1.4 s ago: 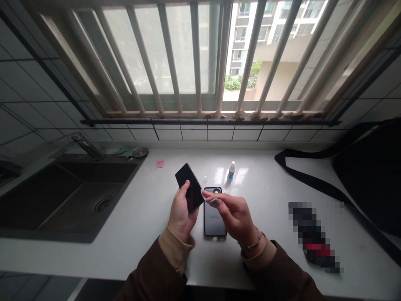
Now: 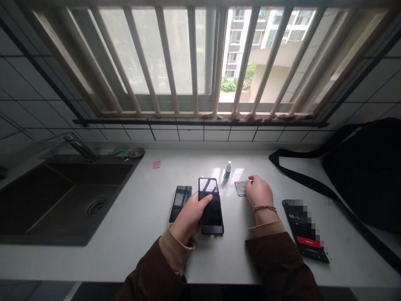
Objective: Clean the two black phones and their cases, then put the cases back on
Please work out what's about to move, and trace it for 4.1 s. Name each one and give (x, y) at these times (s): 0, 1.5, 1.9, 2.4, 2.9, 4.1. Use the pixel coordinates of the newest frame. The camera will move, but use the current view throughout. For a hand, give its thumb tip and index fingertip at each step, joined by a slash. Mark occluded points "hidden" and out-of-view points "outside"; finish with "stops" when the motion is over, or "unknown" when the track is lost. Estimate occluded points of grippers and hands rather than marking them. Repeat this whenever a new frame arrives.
black phone: (211, 205) (217, 207) (218, 208) (214, 210) (214, 210) (211, 198)
black-rimmed phone case: (212, 234) (212, 234) (205, 201) (212, 211) (213, 211) (210, 194)
left hand: (215, 196)/(215, 193) (215, 196)/(211, 193) (206, 195)/(205, 194) (203, 199)/(205, 195) (202, 200)/(206, 194) (203, 191)/(208, 188)
right hand: (250, 182)/(249, 179) (220, 181)/(218, 184) (223, 184)/(220, 185) (217, 186)/(214, 186) (215, 188)/(215, 188) (225, 185)/(213, 181)

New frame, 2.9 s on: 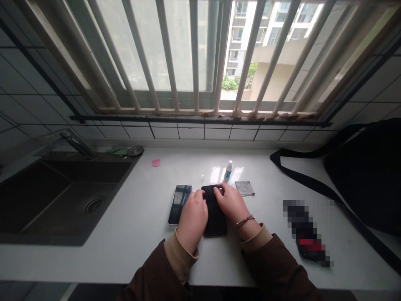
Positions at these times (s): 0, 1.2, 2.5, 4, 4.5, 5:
black phone: (214, 210) (214, 199) (217, 202) (191, 185) (215, 210) (216, 216)
black-rimmed phone case: (214, 212) (213, 197) (216, 201) hidden hidden hidden
left hand: (202, 200)/(206, 194) (204, 192)/(209, 188) (207, 196)/(213, 194) (174, 179)/(182, 173) (211, 190)/(212, 187) (214, 193)/(217, 192)
right hand: (215, 188)/(215, 188) (227, 186)/(213, 181) (228, 189)/(217, 188) (193, 207)/(200, 226) (220, 179)/(214, 194) (220, 180)/(215, 191)

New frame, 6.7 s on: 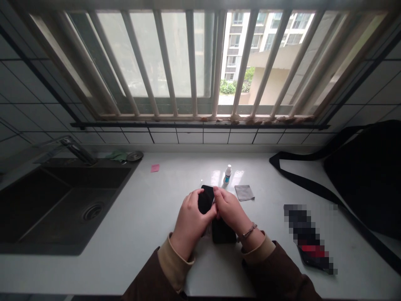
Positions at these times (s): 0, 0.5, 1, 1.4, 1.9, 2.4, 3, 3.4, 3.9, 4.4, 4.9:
black phone with light-edged case: (206, 206) (210, 214) (211, 221) (209, 220) (188, 203) (187, 200) (187, 195) (197, 204) (205, 218) (202, 217) (201, 218)
left hand: (215, 203)/(207, 191) (204, 191)/(204, 196) (199, 188)/(204, 193) (197, 188)/(201, 193) (167, 189)/(179, 188) (161, 190)/(171, 186) (158, 192)/(167, 186) (170, 187)/(180, 187) (202, 193)/(196, 191) (209, 205)/(199, 192) (204, 206)/(195, 190)
right hand: (214, 187)/(213, 200) (216, 185)/(213, 198) (212, 187)/(205, 200) (211, 188)/(205, 203) (205, 198)/(206, 224) (204, 196)/(206, 221) (194, 208)/(203, 230) (211, 191)/(201, 205) (206, 197)/(204, 190) (207, 197)/(203, 188) (210, 201)/(217, 187)

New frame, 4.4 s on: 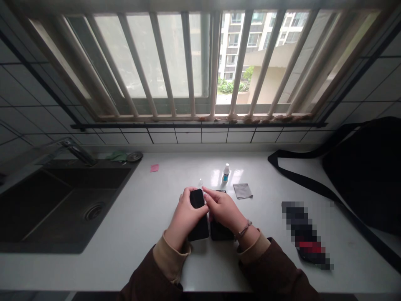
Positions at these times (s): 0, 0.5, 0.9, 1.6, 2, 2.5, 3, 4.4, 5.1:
small spray bottle: (226, 174) (226, 174) (226, 174) (226, 174) (225, 174) (183, 189) (188, 190) (197, 196) (191, 175)
small clear bottle cap: (200, 181) (200, 181) (200, 181) (200, 181) (200, 181) (200, 181) hidden (197, 187) (192, 166)
left hand: (207, 204)/(197, 191) (202, 204)/(194, 189) (204, 205)/(196, 190) (202, 206)/(196, 195) (203, 204)/(198, 195) (192, 188)/(191, 187) (194, 190)/(193, 192) (201, 197)/(200, 199) (197, 178)/(195, 175)
right hand: (205, 195)/(201, 187) (209, 200)/(215, 186) (210, 200)/(214, 192) (216, 183)/(222, 169) (217, 181)/(219, 166) (202, 192)/(194, 183) (197, 191)/(197, 186) (197, 192)/(194, 183) (233, 173)/(232, 172)

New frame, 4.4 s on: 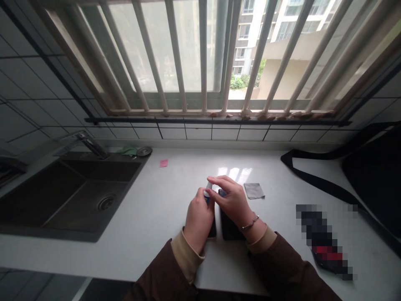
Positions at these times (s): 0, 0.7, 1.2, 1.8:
small spray bottle: (208, 193) (203, 171) stops
small clear bottle cap: (209, 184) (204, 162) (205, 166) (204, 168)
left hand: (212, 194)/(211, 196) (209, 175)/(206, 172) (211, 174)/(207, 171) (210, 178)/(202, 168)
right hand: (210, 190)/(207, 180) (246, 172)/(244, 170) (250, 175)/(249, 173) (251, 178)/(249, 177)

